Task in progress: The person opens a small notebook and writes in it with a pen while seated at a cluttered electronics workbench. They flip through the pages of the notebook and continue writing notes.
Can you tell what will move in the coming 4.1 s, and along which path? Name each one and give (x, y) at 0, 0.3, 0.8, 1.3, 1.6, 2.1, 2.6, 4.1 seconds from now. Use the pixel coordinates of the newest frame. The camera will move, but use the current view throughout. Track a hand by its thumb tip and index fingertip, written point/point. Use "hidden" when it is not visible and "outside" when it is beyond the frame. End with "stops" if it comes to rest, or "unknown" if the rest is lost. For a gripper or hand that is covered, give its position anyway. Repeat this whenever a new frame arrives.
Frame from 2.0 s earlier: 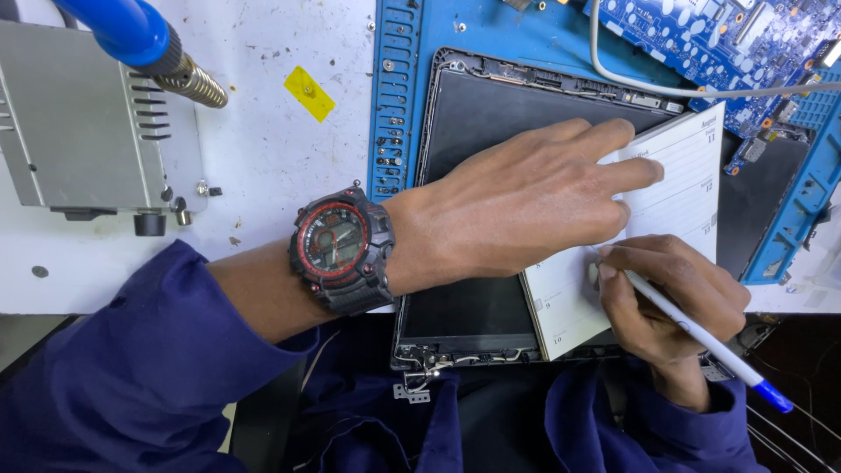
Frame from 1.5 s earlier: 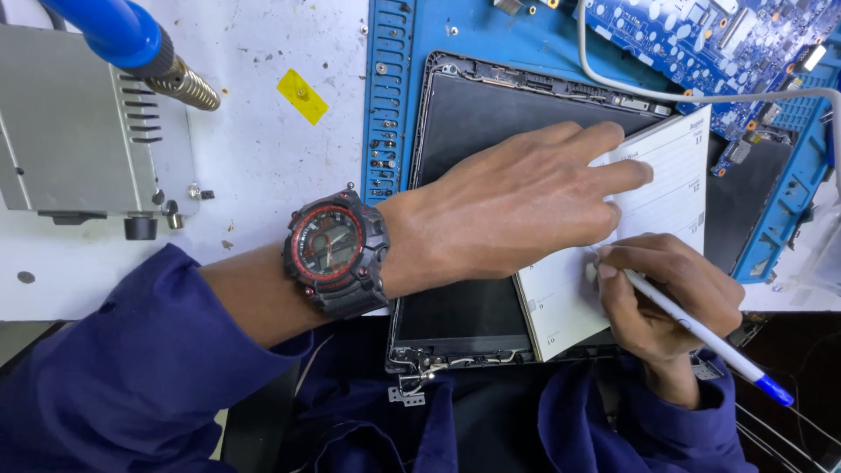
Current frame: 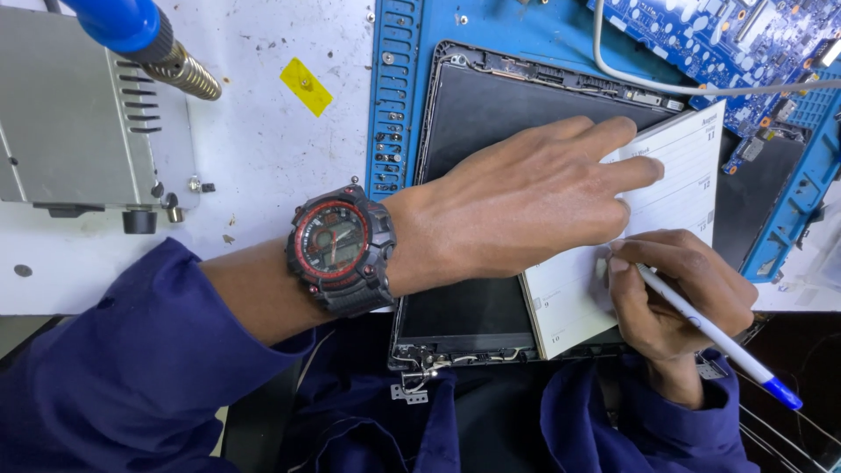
white ballpoint pen with blue end: (703, 325) (703, 325) (708, 322) (665, 379) (660, 351) (653, 344) stops
left hand: (583, 206)/(566, 227) (580, 204)/(564, 227) (579, 206)/(565, 226) (560, 190)/(548, 221) (573, 195)/(556, 220) (579, 202)/(556, 221) (578, 199)/(555, 223) (578, 198)/(547, 230)
right hand: (623, 246)/(619, 254) (625, 246)/(620, 254) (628, 243)/(624, 249) (590, 302)/(592, 299) (569, 281)/(571, 288) (567, 277)/(569, 281) (567, 278)/(567, 281) (575, 270)/(572, 277)

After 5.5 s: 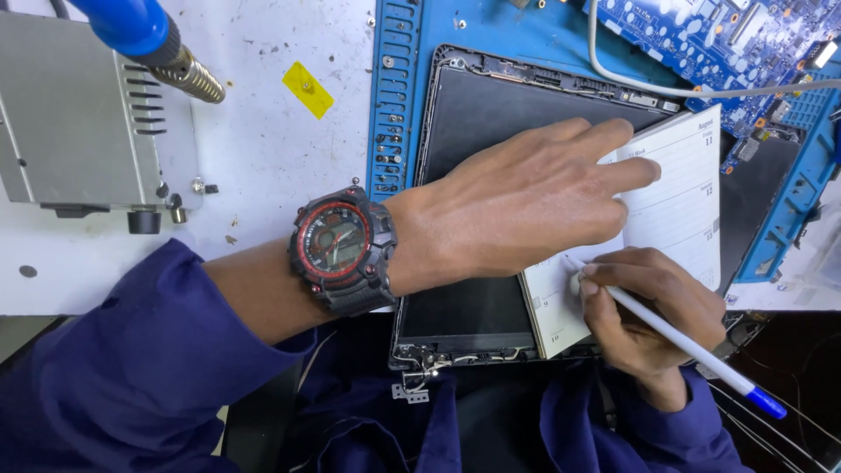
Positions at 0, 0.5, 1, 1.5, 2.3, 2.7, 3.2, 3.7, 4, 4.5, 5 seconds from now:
white ballpoint pen with blue end: (674, 335) (666, 332) (672, 332) (686, 329) (686, 328) (685, 327) (698, 325) (691, 326) (695, 329) (699, 326) (711, 328)
right hand: (591, 269)/(592, 273) (586, 264)/(585, 271) (590, 265)/(589, 268) (598, 264)/(601, 270) (600, 262)/(602, 267) (602, 258)/(604, 265) (612, 256)/(615, 262) (605, 255)/(606, 262) (609, 254)/(611, 264) (611, 252)/(612, 261) (624, 251)/(624, 257)

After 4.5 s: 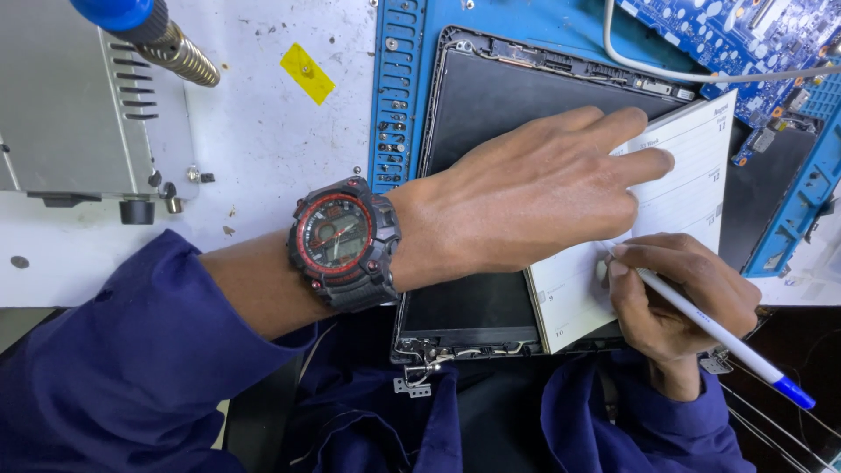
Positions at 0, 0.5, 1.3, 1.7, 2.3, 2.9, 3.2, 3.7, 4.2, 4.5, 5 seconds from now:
white ballpoint pen with blue end: (708, 325) (721, 327) (717, 320) (728, 321) (728, 323) (735, 321) (728, 314) (727, 312) (733, 309) (737, 309) (685, 375)
left hand: (579, 192)/(559, 226) (572, 190)/(559, 227) (582, 193)/(558, 228) (579, 194)/(558, 228) (590, 202)/(603, 212) (592, 204)/(594, 214) (586, 199)/(575, 213) (586, 199)/(577, 213) (582, 198)/(571, 214) (581, 195)/(566, 215) (575, 195)/(555, 221)
right hand: (619, 249)/(620, 257) (632, 247)/(632, 254) (631, 246)/(632, 251) (639, 247)/(641, 252) (642, 262)/(649, 256) (654, 249)/(650, 253) (649, 243)/(645, 250) (650, 242)/(647, 249) (656, 240)/(654, 246) (657, 240)/(654, 243) (601, 300)/(601, 302)

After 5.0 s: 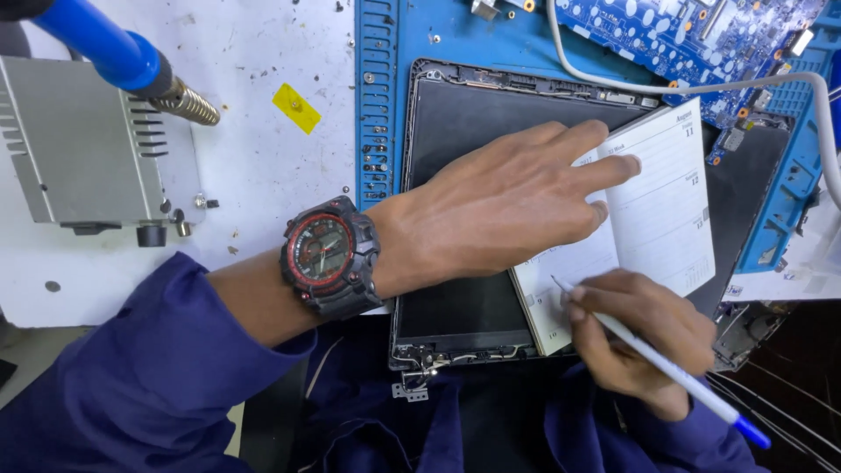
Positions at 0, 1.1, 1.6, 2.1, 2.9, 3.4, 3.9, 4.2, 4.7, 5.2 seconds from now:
white ballpoint pen with blue end: (661, 363) (628, 345) (646, 340) (635, 341) (641, 341) (641, 341) (645, 339) (646, 340) (660, 334) (659, 332)
right hand: (579, 295)/(579, 297) (553, 280)/(552, 286) (566, 282)/(565, 286) (557, 279)/(557, 284) (561, 278)/(559, 284) (562, 280)/(563, 283) (567, 277)/(567, 281) (567, 275)/(569, 281) (580, 273)/(580, 280) (577, 268)/(580, 274)

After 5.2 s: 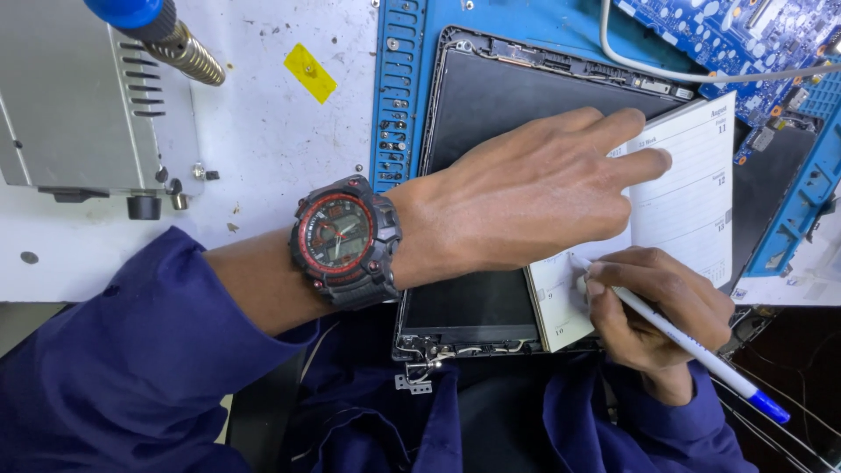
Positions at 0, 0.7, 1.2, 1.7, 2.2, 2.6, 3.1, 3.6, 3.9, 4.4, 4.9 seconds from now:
white ballpoint pen with blue end: (679, 338) (681, 337) (693, 335) (698, 333) (696, 330) (697, 330) (720, 332) (711, 327) (712, 326) (730, 328) (723, 326)
right hand: (597, 267)/(599, 273) (604, 262)/(598, 272) (608, 264)/(606, 273) (615, 261)/(614, 268) (612, 259)/(613, 266) (616, 255)/(615, 265) (629, 254)/(629, 262) (626, 253)/(626, 261) (628, 252)/(627, 260) (640, 257)/(640, 261) (636, 252)/(635, 258)

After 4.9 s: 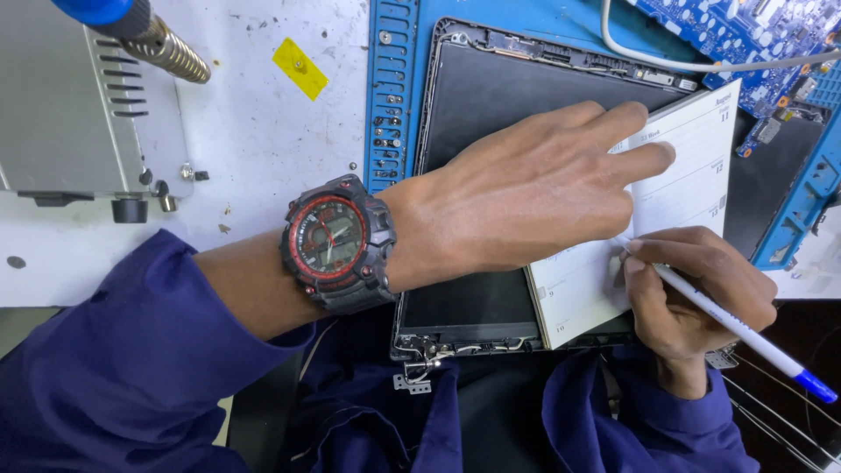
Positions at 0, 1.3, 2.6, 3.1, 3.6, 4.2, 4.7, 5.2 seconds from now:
white ballpoint pen with blue end: (725, 318) (746, 338) (752, 299) (727, 298) (756, 371) (669, 266) (680, 269) (726, 239)
left hand: (581, 184)/(552, 218) (571, 175)/(551, 211) (567, 175)/(548, 207) (573, 177)/(552, 209) (545, 122)/(549, 163) (546, 152)/(543, 192) (548, 151)/(558, 177) (548, 146)/(558, 178)
right hand: (637, 243)/(636, 249) (654, 253)/(674, 259) (665, 243)/(666, 235) (652, 231)/(647, 228) (649, 276)/(667, 268) (576, 202)/(577, 202) (590, 208)/(590, 208) (647, 165)/(640, 171)

